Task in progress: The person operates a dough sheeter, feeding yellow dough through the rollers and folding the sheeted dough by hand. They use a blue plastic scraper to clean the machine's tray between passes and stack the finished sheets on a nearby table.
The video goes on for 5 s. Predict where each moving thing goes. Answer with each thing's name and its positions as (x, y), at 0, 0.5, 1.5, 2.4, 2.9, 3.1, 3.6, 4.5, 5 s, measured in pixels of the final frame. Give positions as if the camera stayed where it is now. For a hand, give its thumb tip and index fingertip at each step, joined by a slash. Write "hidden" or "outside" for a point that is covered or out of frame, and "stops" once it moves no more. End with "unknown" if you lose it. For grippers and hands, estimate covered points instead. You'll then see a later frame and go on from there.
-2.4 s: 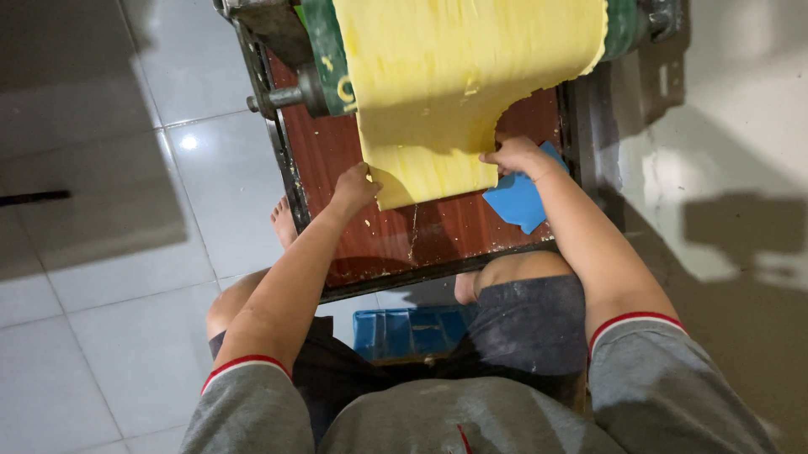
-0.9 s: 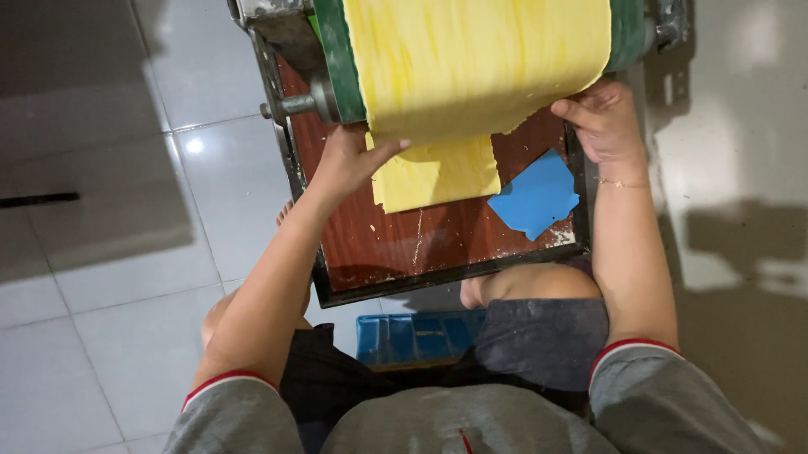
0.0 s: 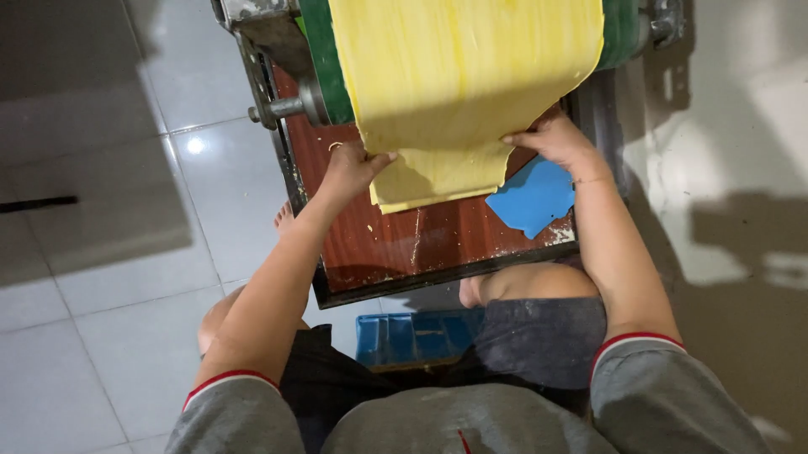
long yellow dough sheet: (448, 103) (448, 107) (445, 103) (457, 97) (445, 103) (442, 102) (437, 107) (436, 114) (451, 107)
left hand: (400, 159)/(376, 173) (391, 184)/(370, 189) (376, 183)/(362, 160) (403, 144)/(401, 142) (395, 159)/(356, 165) (400, 174)/(381, 182) (410, 207)/(385, 213) (393, 222)/(384, 225) (393, 154)/(376, 117)
right hand: (503, 143)/(503, 118) (486, 157)/(498, 156) (472, 175)/(491, 148) (533, 113)/(533, 92) (515, 139)/(513, 130) (503, 154)/(523, 150) (495, 177)/(505, 173) (484, 189)/(498, 192) (537, 118)/(580, 133)

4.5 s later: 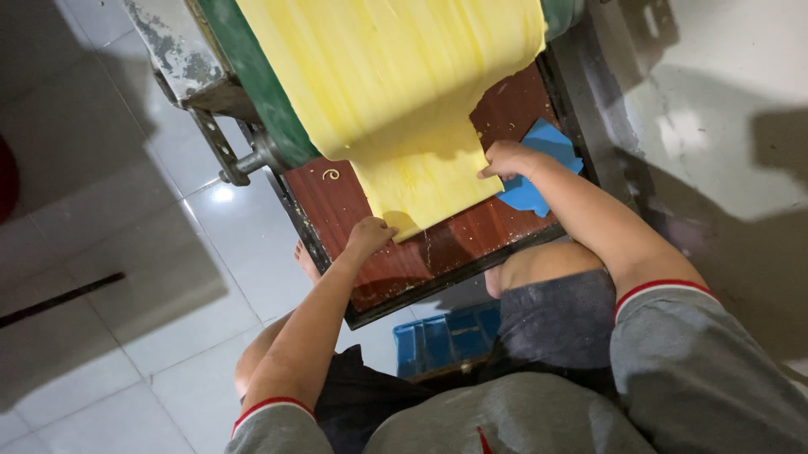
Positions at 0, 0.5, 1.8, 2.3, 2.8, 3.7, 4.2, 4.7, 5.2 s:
left hand: (396, 230)/(388, 236) (367, 170)/(345, 138) (392, 191)/(381, 189) (404, 214)/(386, 220) (413, 239)/(388, 239) (363, 171)/(336, 145) (374, 166)/(372, 153) (385, 174)/(369, 160) (393, 204)/(382, 189)
right hand: (477, 177)/(493, 176) (498, 98)/(545, 102) (488, 134)/(486, 113) (470, 163)/(488, 159) (482, 183)/(502, 180) (477, 113)/(497, 67) (489, 109)/(487, 98) (487, 121)/(487, 103) (468, 154)/(494, 156)

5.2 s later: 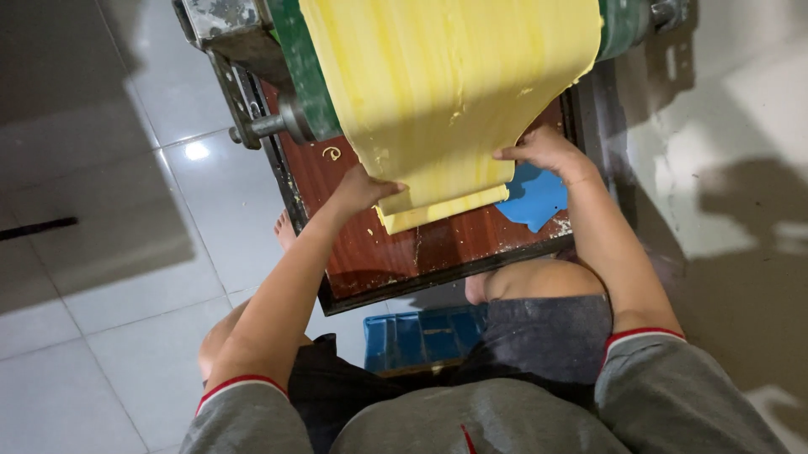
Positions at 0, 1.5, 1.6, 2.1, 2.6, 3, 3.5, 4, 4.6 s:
left hand: (399, 191)/(388, 174) (361, 164)/(338, 158) (375, 161)/(345, 156) (383, 141)/(372, 102) (392, 153)/(381, 126) (395, 176)/(382, 158) (409, 202)/(387, 185) (411, 229)/(386, 215) (393, 219)/(385, 209)
right hand: (487, 155)/(510, 162) (490, 162)/(525, 167) (491, 138)/(505, 111) (518, 106)/(544, 130) (521, 111)/(528, 91) (504, 145)/(507, 121) (483, 168)/(509, 168) (484, 182)/(502, 183) (487, 181)/(506, 183)

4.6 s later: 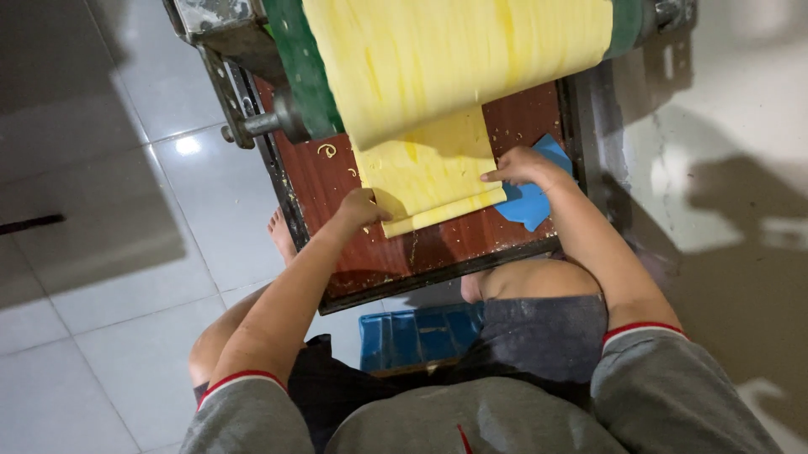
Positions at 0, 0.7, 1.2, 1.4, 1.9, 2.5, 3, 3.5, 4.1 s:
long yellow dough sheet: (439, 107) (440, 102) (440, 107) (441, 108) (433, 112) (429, 113) (432, 111) (436, 113) (429, 170)
left hand: (388, 217)/(380, 207) (402, 156)/(385, 109) (395, 152)/(382, 117) (394, 173)/(386, 150) (402, 207)/(386, 175) (401, 209)/(383, 221) (392, 169)/(355, 166) (392, 162)/(387, 144) (388, 193)/(359, 202)
right hand: (483, 179)/(502, 181) (533, 99)/(542, 69) (518, 115)/(522, 98) (509, 140)/(511, 124) (484, 179)/(509, 185) (484, 190)/(499, 188) (506, 135)/(540, 104) (520, 117)/(522, 94) (476, 160)/(504, 146)

